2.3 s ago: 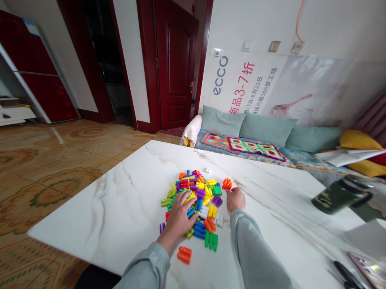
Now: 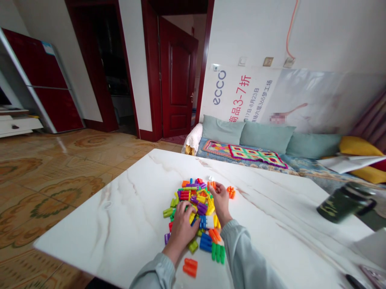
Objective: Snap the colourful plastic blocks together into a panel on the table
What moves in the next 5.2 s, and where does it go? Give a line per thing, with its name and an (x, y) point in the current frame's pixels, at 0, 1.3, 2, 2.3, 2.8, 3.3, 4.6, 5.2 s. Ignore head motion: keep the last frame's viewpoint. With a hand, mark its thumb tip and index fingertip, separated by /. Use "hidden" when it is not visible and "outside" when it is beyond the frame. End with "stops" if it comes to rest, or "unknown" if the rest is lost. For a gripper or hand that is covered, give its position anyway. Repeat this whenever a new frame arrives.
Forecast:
orange plastic block: (212, 185) (231, 196) stops
green three-peg block: (218, 253) (218, 253) (218, 253) (218, 253) (218, 253) (218, 253) (236, 216) (241, 199)
left hand: (196, 218)/(196, 214) (196, 218)/(195, 214) (197, 218)/(195, 214) (197, 218)/(195, 214) (196, 215)/(196, 213) (198, 209)/(197, 210) (197, 204)/(198, 207) (197, 204)/(197, 206)
right hand: (210, 186)/(211, 185) (228, 197)/(234, 197) (225, 218)/(227, 216) (225, 215)/(227, 216) (226, 216)/(226, 216) (226, 216)/(226, 216) (236, 219)/(234, 220) (244, 202)/(242, 198)

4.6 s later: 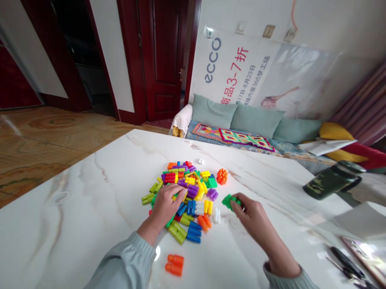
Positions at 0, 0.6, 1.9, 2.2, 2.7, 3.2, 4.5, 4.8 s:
green three-peg block: (230, 201) (234, 182) (231, 180) stops
green three-peg block: (211, 182) (211, 182) (211, 182) (211, 182) (211, 185) (234, 185) (231, 183) (231, 183)
right hand: (231, 205)/(228, 206) (237, 184)/(235, 181) (222, 181)/(218, 179) (211, 186)/(211, 179) (210, 189)/(213, 184) (237, 181)/(238, 181) (209, 182)/(209, 178) (211, 179)/(207, 173)

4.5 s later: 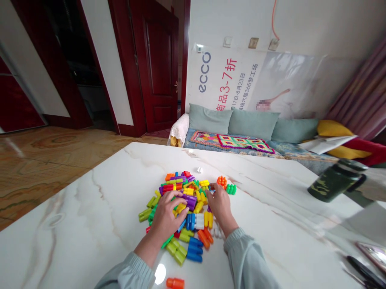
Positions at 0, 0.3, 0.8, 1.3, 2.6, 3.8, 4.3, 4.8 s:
green three-peg block: hidden hidden hidden hidden hidden (170, 202) (184, 194) (197, 200)
left hand: (185, 207)/(186, 205) (185, 207)/(186, 207) (185, 207)/(186, 207) (184, 205)/(185, 203) (182, 202)/(186, 200) (160, 227)/(168, 212) (185, 199)/(185, 196) (168, 203)/(175, 191)
right hand: (208, 191)/(208, 187) (210, 188)/(206, 181) (204, 185)/(204, 181) (196, 195)/(194, 190) (198, 208)/(197, 198) (197, 209)/(195, 207) (199, 209)/(200, 196) (202, 206)/(200, 201)

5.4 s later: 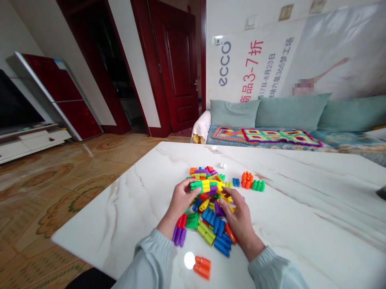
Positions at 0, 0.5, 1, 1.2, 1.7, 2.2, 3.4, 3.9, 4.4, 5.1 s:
green three-peg block: (196, 186) (206, 195) (192, 189) (205, 193) (205, 197) (227, 194) (226, 191) (238, 188) (262, 194) (264, 191)
yellow three-peg block: (206, 186) (222, 204) (216, 193) (222, 191) (225, 201) hidden hidden hidden hidden hidden
left hand: (200, 190)/(199, 183) (208, 194)/(205, 196) (189, 183)/(191, 194) (198, 188)/(199, 190) (204, 193)/(202, 191) (191, 191)/(195, 186) (192, 184)/(189, 180) (198, 189)/(196, 182) stops
right hand: (221, 200)/(222, 190) (217, 206)/(217, 203) (218, 197)/(219, 192) (223, 196)/(223, 194) (217, 198)/(216, 185) (226, 196)/(227, 196) (229, 194)/(228, 190) (240, 192)/(243, 187) (268, 198)/(267, 192) (268, 194)/(268, 189)

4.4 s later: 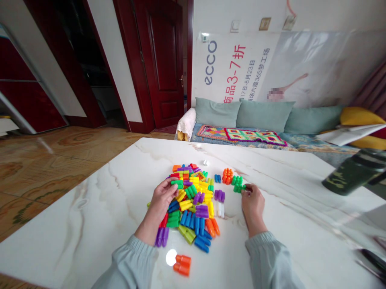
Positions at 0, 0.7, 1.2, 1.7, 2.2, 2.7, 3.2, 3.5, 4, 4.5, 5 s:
green three-peg block: (191, 192) (191, 192) (191, 192) (191, 192) (190, 195) (187, 191) (198, 198) (235, 181) (242, 188) stops
small green block: (177, 184) (179, 185) (189, 193) (219, 185) (204, 187) (201, 185) stops
left hand: (178, 185)/(176, 180) (179, 186)/(177, 180) (190, 196)/(188, 189) (186, 193)/(190, 182) (187, 202)/(193, 187) (185, 191)/(185, 182) (196, 194)/(196, 189) (194, 191)/(194, 188) (196, 193)/(195, 190) stops
right hand: (245, 191)/(244, 186) (245, 188)/(245, 183) (195, 202)/(193, 190) (219, 188)/(221, 182) (207, 192)/(209, 183) (203, 197)/(201, 185) (198, 201)/(203, 195) (235, 186)/(238, 185) (245, 191)/(245, 189) (247, 190)/(248, 187) (231, 191)/(231, 184)

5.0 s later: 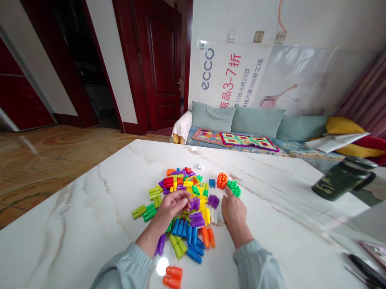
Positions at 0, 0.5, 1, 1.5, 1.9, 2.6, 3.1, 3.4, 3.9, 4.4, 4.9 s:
small red block: hidden hidden hidden hidden hidden hidden (178, 200) (172, 200) (175, 192) (178, 210) (178, 210)
left hand: (190, 199)/(191, 196) (189, 199)/(190, 196) (189, 199)/(190, 196) (189, 199)/(190, 196) (189, 199)/(190, 196) (177, 194)/(179, 192) (179, 208)/(183, 194) (177, 201)/(179, 193) (166, 185)/(173, 180) (182, 195)/(182, 186) (165, 195)/(164, 182)
right hand: (226, 197)/(226, 189) (227, 196)/(227, 188) (231, 199)/(228, 198) (229, 196)/(229, 191) (228, 194)/(228, 189) (219, 196)/(218, 199) (210, 196)/(209, 198) stops

